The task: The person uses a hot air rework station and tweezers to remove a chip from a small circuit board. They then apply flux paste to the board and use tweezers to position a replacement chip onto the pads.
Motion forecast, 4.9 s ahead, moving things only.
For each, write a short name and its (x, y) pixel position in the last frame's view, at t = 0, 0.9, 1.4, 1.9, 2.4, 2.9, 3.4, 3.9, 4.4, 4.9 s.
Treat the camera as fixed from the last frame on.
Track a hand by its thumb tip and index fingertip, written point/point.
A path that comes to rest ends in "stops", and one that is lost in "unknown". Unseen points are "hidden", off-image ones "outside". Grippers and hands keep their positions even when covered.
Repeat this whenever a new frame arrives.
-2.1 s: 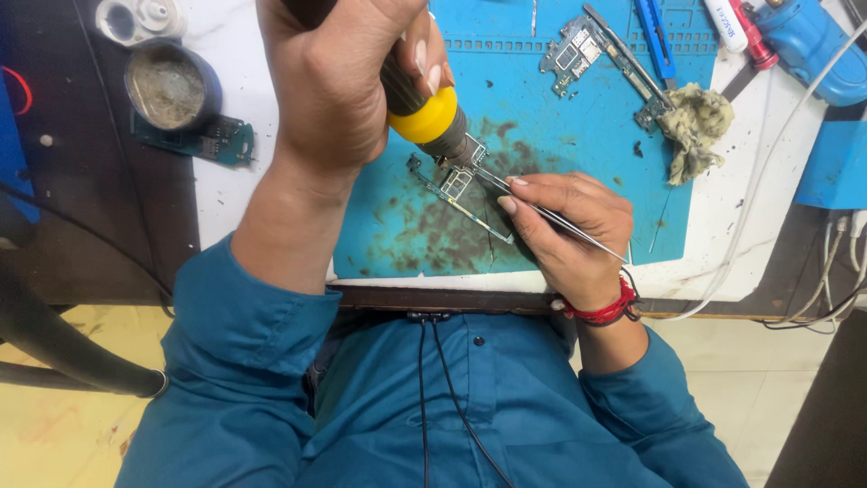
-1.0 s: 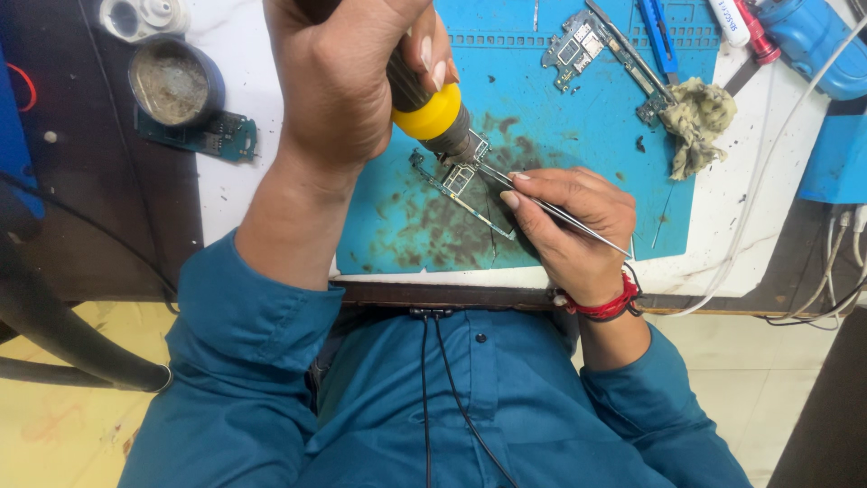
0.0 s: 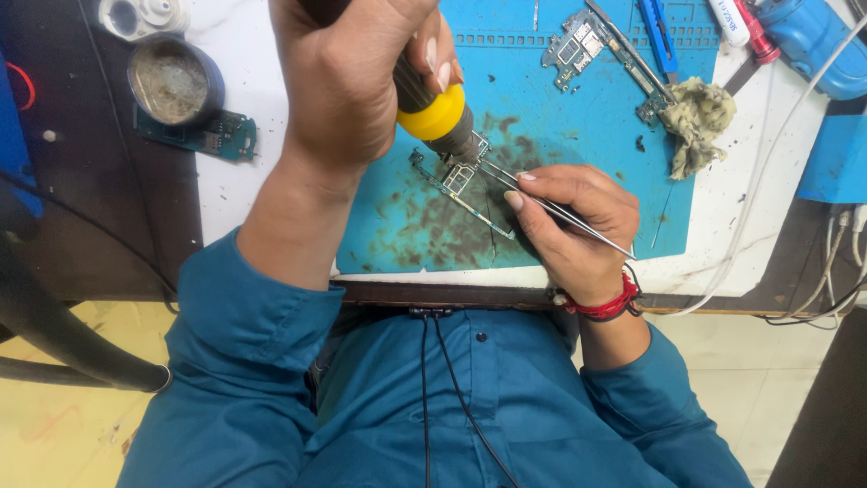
left hand: outside/(419, 46) outside/(453, 44) (454, 4)/(456, 48) (450, 1)/(444, 51) (446, 4)/(448, 49) (443, 5)/(444, 51) (446, 5)/(445, 54) stops

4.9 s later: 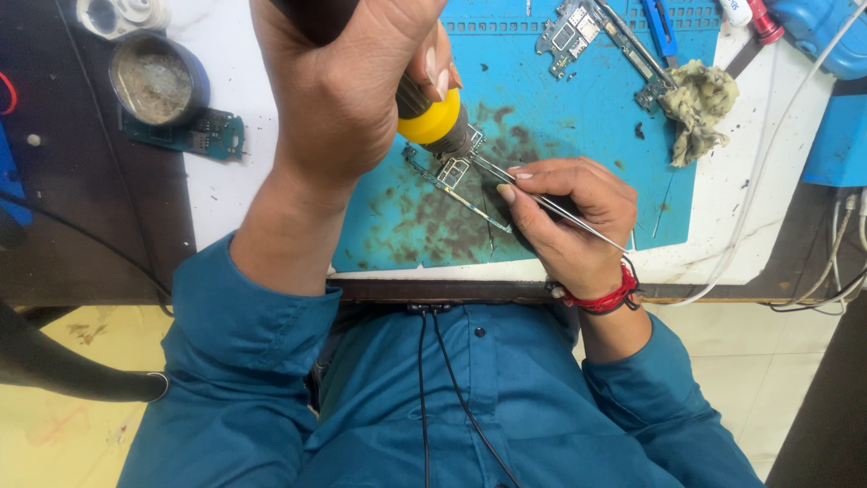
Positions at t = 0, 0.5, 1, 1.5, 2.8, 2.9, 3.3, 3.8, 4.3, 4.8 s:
metal tweezers: (547, 203) (548, 202) (548, 203) (547, 202) (547, 203) (547, 203) (552, 203) (560, 197) (570, 192) (582, 180)
left hand: outside/(430, 49) outside/(433, 55) outside/(432, 53) outside/(431, 53) outside/(430, 53) outside/(428, 53) outside/(415, 61) outside/(404, 61) stops
right hand: (509, 191)/(521, 182) (508, 190)/(522, 182) (508, 190)/(522, 183) (507, 190)/(523, 182) (508, 191)/(520, 183) (508, 190)/(521, 182) (512, 190)/(526, 182) (522, 183)/(536, 178) (533, 175)/(548, 167) (547, 162)/(562, 155)

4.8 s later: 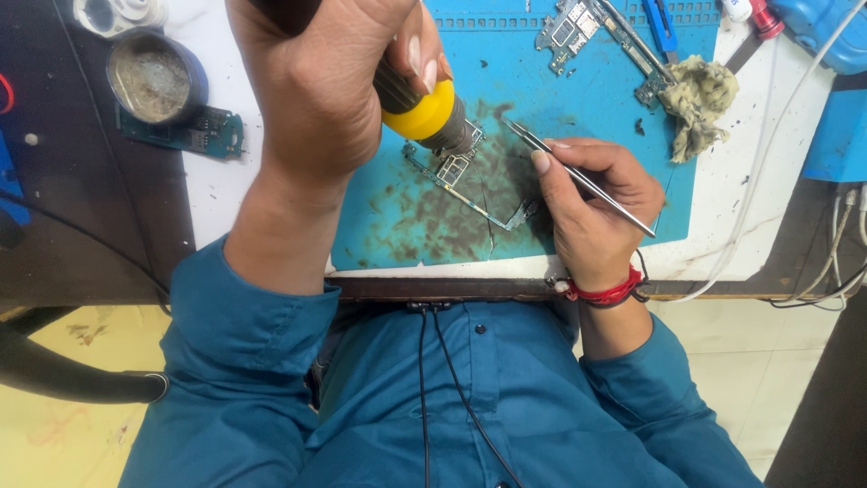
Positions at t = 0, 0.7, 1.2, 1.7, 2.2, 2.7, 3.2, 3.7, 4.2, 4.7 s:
hot air gun with yellow collar: (394, 87) (393, 86) (405, 89) (407, 94) (407, 97) (278, 151) outside outside outside hidden
metal tweezers: (580, 178) (579, 173) (576, 180) (572, 181) (572, 183) (570, 192) (591, 203) (582, 206) (578, 203) (575, 197)
left hand: outside/(403, 57) outside/(406, 54) outside/(417, 61) outside/(422, 60) outside/(421, 62) (249, 138)/(324, 158) outside outside outside/(56, 271) outside/(44, 320)
right hand: (545, 160)/(560, 152) (541, 157)/(561, 145) (537, 163)/(558, 148) (534, 164)/(554, 150) (534, 166)/(553, 152) (533, 177)/(552, 162) (549, 186)/(569, 176) (540, 190)/(557, 177) (537, 187)/(555, 173) (534, 181)/(553, 166)

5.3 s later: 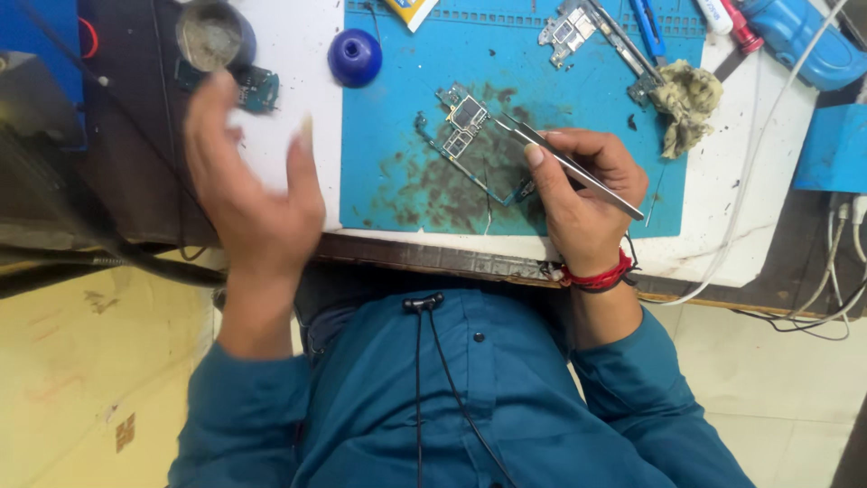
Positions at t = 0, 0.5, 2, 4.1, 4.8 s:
metal tweezers: (569, 167) (566, 163) (505, 215) (497, 198) (563, 162)
round flux paste tin: (214, 37) (209, 27) (434, 169) (435, 170) (348, 129)
left hand: (294, 144)/(220, 100) (259, 69)/(139, 0) (444, 196)/(408, 131) (446, 198)/(411, 136) (382, 151)/(317, 103)
right hand: (534, 151)/(551, 140) (533, 152)/(551, 137) (474, 206)/(479, 187) (461, 191)/(470, 170) (530, 158)/(541, 139)

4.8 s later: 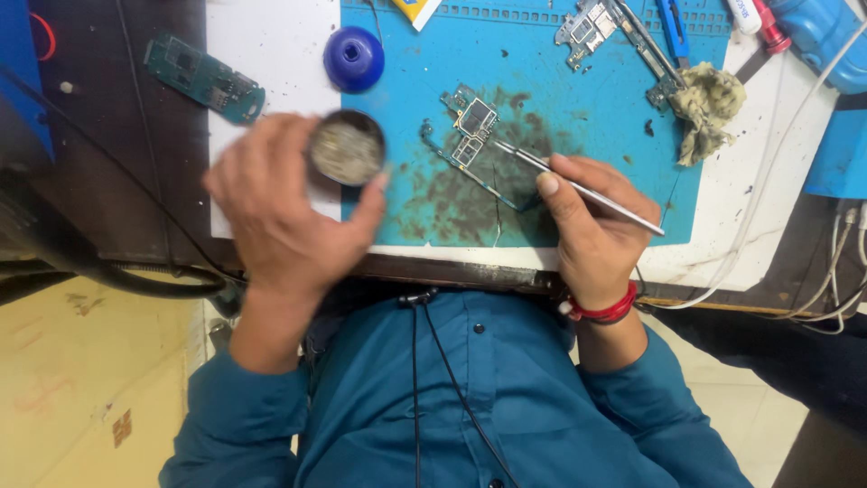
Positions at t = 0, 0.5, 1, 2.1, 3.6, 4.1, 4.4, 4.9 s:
metal tweezers: (580, 188) (561, 178) (559, 180) (569, 182) (532, 225) (518, 226) (518, 225) (572, 201)
round flux paste tin: (347, 149) (327, 128) (327, 128) (327, 128) (445, 197) (445, 196) (445, 196) (386, 170)
left hand: (385, 176)/(313, 124) (464, 192)/(445, 153) (471, 180)/(456, 148) (371, 156)/(280, 108) (471, 224)/(412, 175) (469, 225)/(414, 176) (467, 226)/(414, 176) (422, 193)/(350, 145)
right hand: (545, 183)/(557, 163) (525, 166)/(536, 148) (527, 169)/(536, 151) (536, 177)/(554, 156) (492, 218)/(505, 204) (478, 220)/(491, 203) (478, 220)/(491, 204) (541, 193)/(553, 178)

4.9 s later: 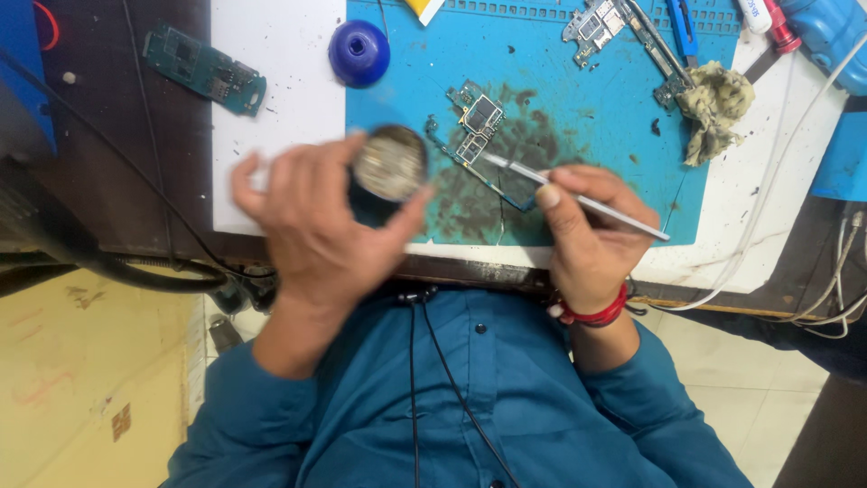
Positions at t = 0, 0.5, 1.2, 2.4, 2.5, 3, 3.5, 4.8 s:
metal tweezers: (577, 198) (575, 171) (574, 169) (571, 171) stops
round flux paste tin: (389, 165) (289, 115) stops
left hand: (425, 189)/(353, 140) (355, 154)/(282, 97) (480, 179)/(470, 148) stops
right hand: (546, 190)/(559, 174) (541, 161)/(554, 146) (538, 158)/(549, 144) (537, 159)/(547, 144) stops

